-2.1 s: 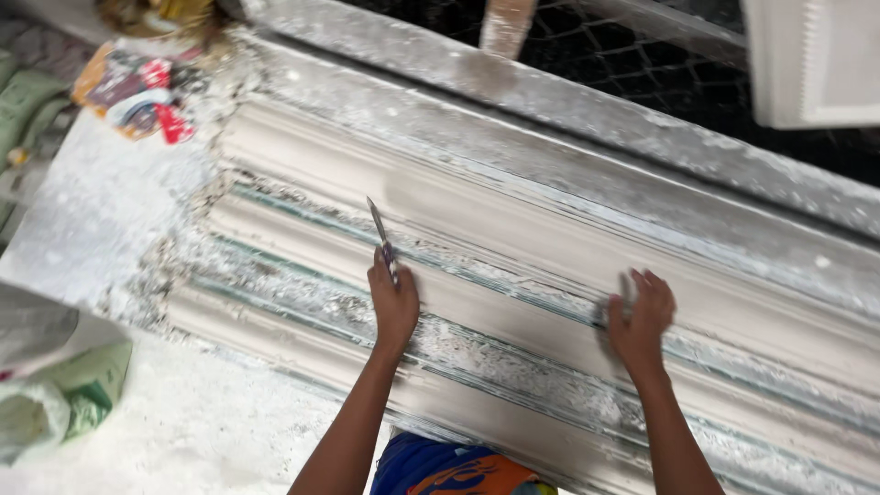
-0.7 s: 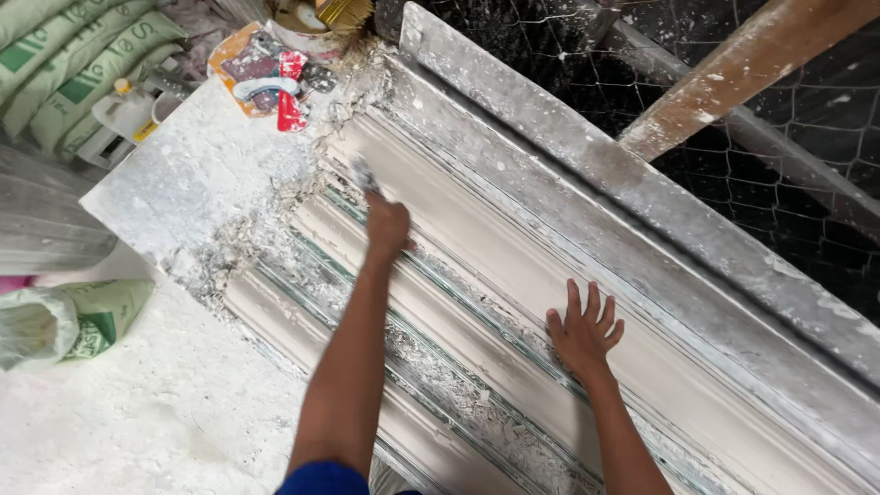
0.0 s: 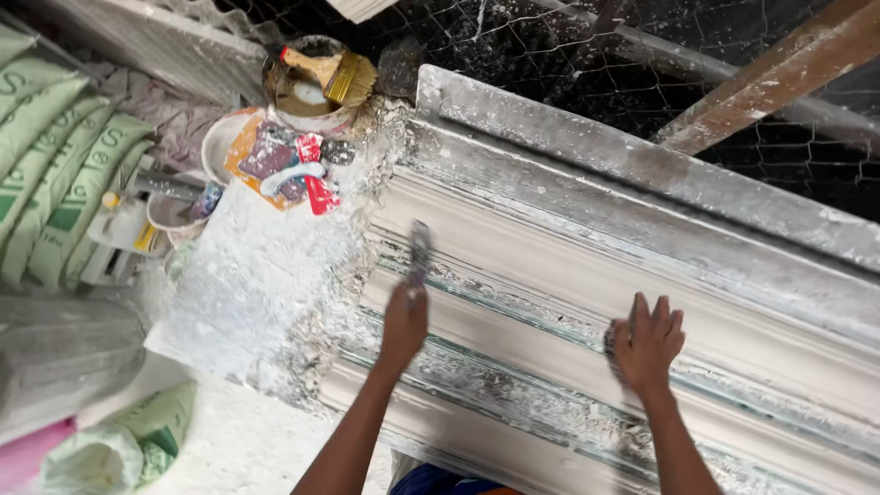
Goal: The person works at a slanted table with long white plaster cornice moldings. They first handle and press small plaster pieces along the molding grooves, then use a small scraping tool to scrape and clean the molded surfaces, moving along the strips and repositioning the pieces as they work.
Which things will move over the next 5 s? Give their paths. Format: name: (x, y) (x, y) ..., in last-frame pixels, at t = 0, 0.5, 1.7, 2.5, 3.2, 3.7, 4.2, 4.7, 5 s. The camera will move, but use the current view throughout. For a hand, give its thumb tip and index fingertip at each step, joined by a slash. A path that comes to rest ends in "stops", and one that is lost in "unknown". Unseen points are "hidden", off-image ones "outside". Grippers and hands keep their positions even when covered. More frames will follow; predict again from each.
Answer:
small metal scraper with purple handle: (418, 258) (411, 244) (579, 308) (591, 312) (702, 356) (814, 401) outside outside outside
left hand: (423, 285)/(420, 268) (380, 254)/(401, 254) (550, 312)/(559, 313) (564, 319)/(574, 318) (680, 370)/(683, 367) (785, 411)/(789, 404) outside outside outside
right hand: (620, 325)/(639, 297) (595, 377)/(626, 350) (568, 382)/(623, 357) (618, 436)/(650, 413) (870, 459)/outside (877, 475)/outside outside outside outside

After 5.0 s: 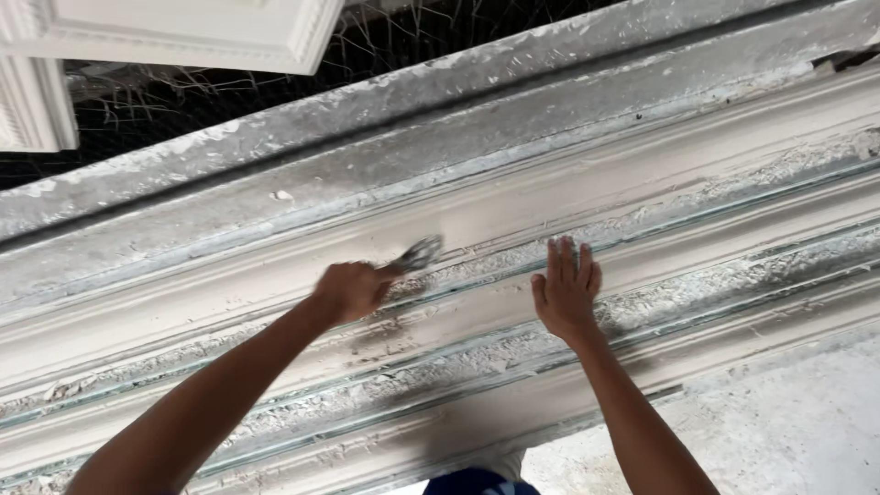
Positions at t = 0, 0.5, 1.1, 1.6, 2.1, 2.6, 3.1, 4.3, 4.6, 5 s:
small metal scraper with purple handle: (411, 258) (531, 227) (590, 210) (601, 204) (631, 200) (662, 196) (667, 194) (771, 162) (812, 153) (829, 150)
left hand: (392, 288)/(406, 271) (511, 253)/(520, 239) (573, 233)/(580, 225) (580, 231)/(585, 224) (615, 224)/(615, 218) (650, 220)/(654, 212) (667, 219)/(670, 209) (772, 185)/(772, 179) (815, 177)/(815, 173) (830, 177)/(829, 170)
right hand: (538, 280)/(555, 247) (680, 255)/(697, 227) (765, 203)/(774, 178) (813, 170)/(823, 139) (817, 176)/(820, 144) (823, 175)/(824, 144) (822, 176)/(825, 144) (840, 170)/(856, 140) (843, 173)/(854, 140) (838, 175)/(848, 146)

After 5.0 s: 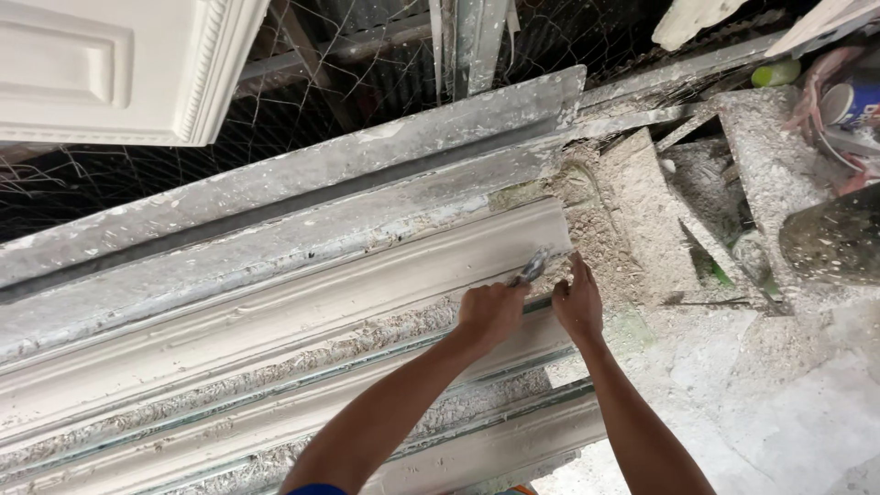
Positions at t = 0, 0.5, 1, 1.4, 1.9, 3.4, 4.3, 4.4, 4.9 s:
small metal scraper with purple handle: (529, 271) (498, 300) (354, 414) outside outside outside outside outside outside
left hand: (524, 301)/(533, 290) (480, 339)/(490, 322) (364, 456)/(334, 421) outside outside outside outside outside outside
right hand: (565, 283)/(578, 252) (572, 279)/(595, 246) (504, 278)/(510, 259) outside outside outside outside outside outside

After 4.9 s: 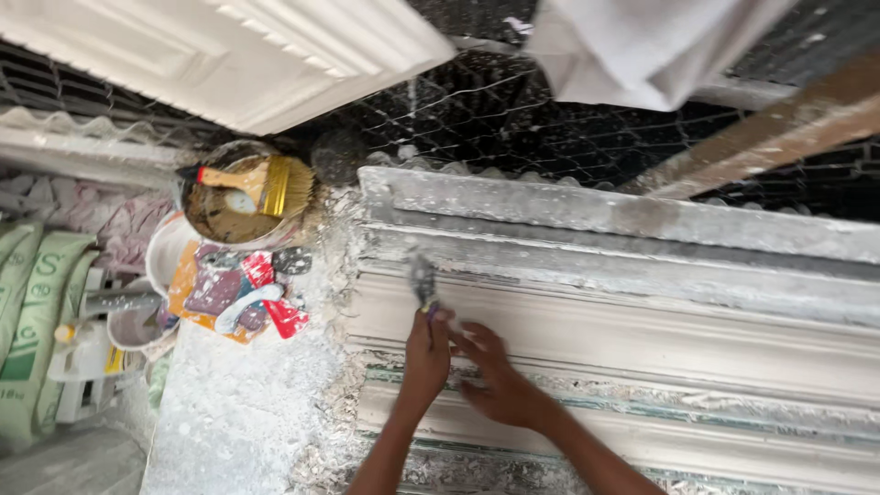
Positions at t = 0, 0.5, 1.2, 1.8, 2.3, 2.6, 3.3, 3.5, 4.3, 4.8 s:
small metal scraper with purple handle: (425, 292) (455, 277) (579, 292) (614, 296) (670, 305) (748, 306) (804, 313) (818, 319) (866, 326) outside
left hand: (437, 315)/(446, 310) (414, 276)/(435, 259) (546, 286)/(545, 284) (581, 290)/(580, 288) (646, 299)/(641, 296) (715, 296)/(712, 293) (776, 305)/(769, 302) (787, 309)/(787, 304) (831, 322)/(859, 312) outside
right hand: (459, 384)/(453, 333) (704, 401)/(713, 374) (694, 401)/(698, 377) (686, 399)/(698, 377) (677, 397)/(688, 375) (671, 404)/(677, 381) outside outside outside outside

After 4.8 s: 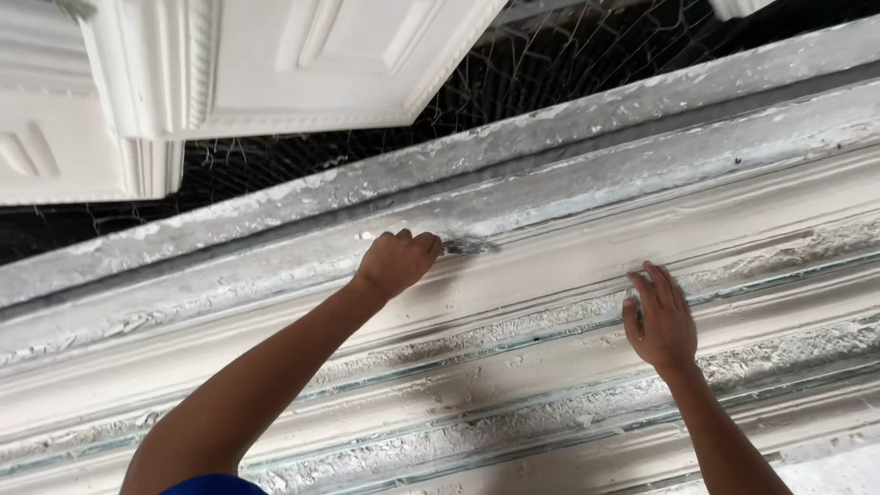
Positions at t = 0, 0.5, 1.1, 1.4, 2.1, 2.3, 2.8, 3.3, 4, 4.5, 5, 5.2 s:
small metal scraper with purple handle: (459, 246) (437, 249) (429, 259) (410, 258) (504, 236) (551, 224) (613, 200) (666, 181) (741, 177) (713, 198) (710, 183) (788, 171)
long wide white plaster cornice molding: (426, 296) (426, 296) (426, 296) (426, 296) (426, 296) (426, 296) (426, 296) (426, 296) (426, 296) (692, 235) (731, 230) (772, 217)
left hand: (409, 257)/(424, 244) (398, 245)/(403, 238) (387, 263)/(411, 247) (372, 263)/(394, 247) (465, 241)/(482, 226) (515, 230)/(523, 219) (577, 203)/(578, 198) (633, 188)/(635, 182) (739, 190)/(727, 178) (698, 235)/(700, 204) (681, 199)/(702, 185) (747, 186)/(770, 169)
right hand: (630, 299)/(634, 275) (627, 299)/(630, 274) (629, 299)/(633, 274) (628, 301)/(632, 278) (628, 300)/(633, 278) (626, 302)/(632, 281) (596, 310)/(602, 283) outside outside outside outside outside

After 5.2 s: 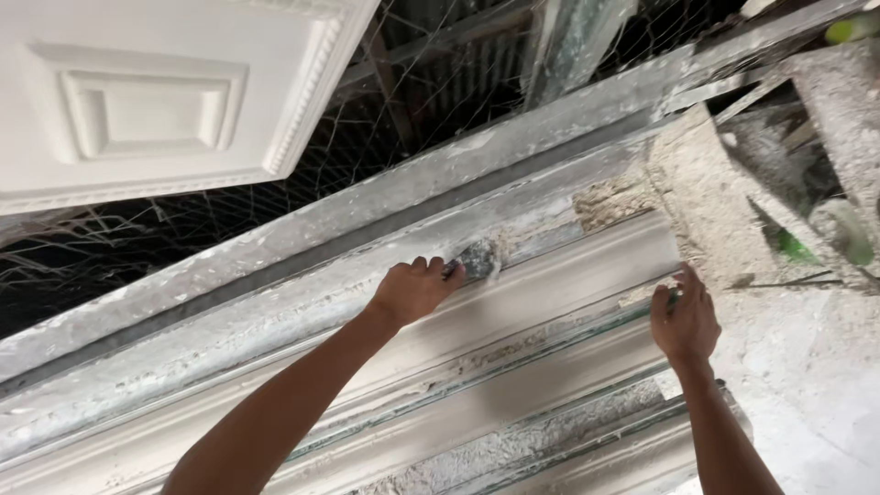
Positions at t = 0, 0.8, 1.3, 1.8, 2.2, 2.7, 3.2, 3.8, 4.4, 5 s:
small metal scraper with purple handle: (467, 264) (495, 247) (575, 211) (413, 376) (310, 489) outside outside outside outside outside
long wide white plaster cornice molding: (371, 355) (25, 420) stops
left hand: (431, 284)/(452, 264) (470, 266)/(487, 245) (559, 228)/(561, 226) (421, 399)/(404, 377) outside outside outside outside outside outside
right hand: (663, 290)/(685, 264) (653, 290)/(682, 263) (657, 291)/(683, 262) (661, 276)/(685, 249) (468, 317)/(467, 300) outside outside outside outside outside

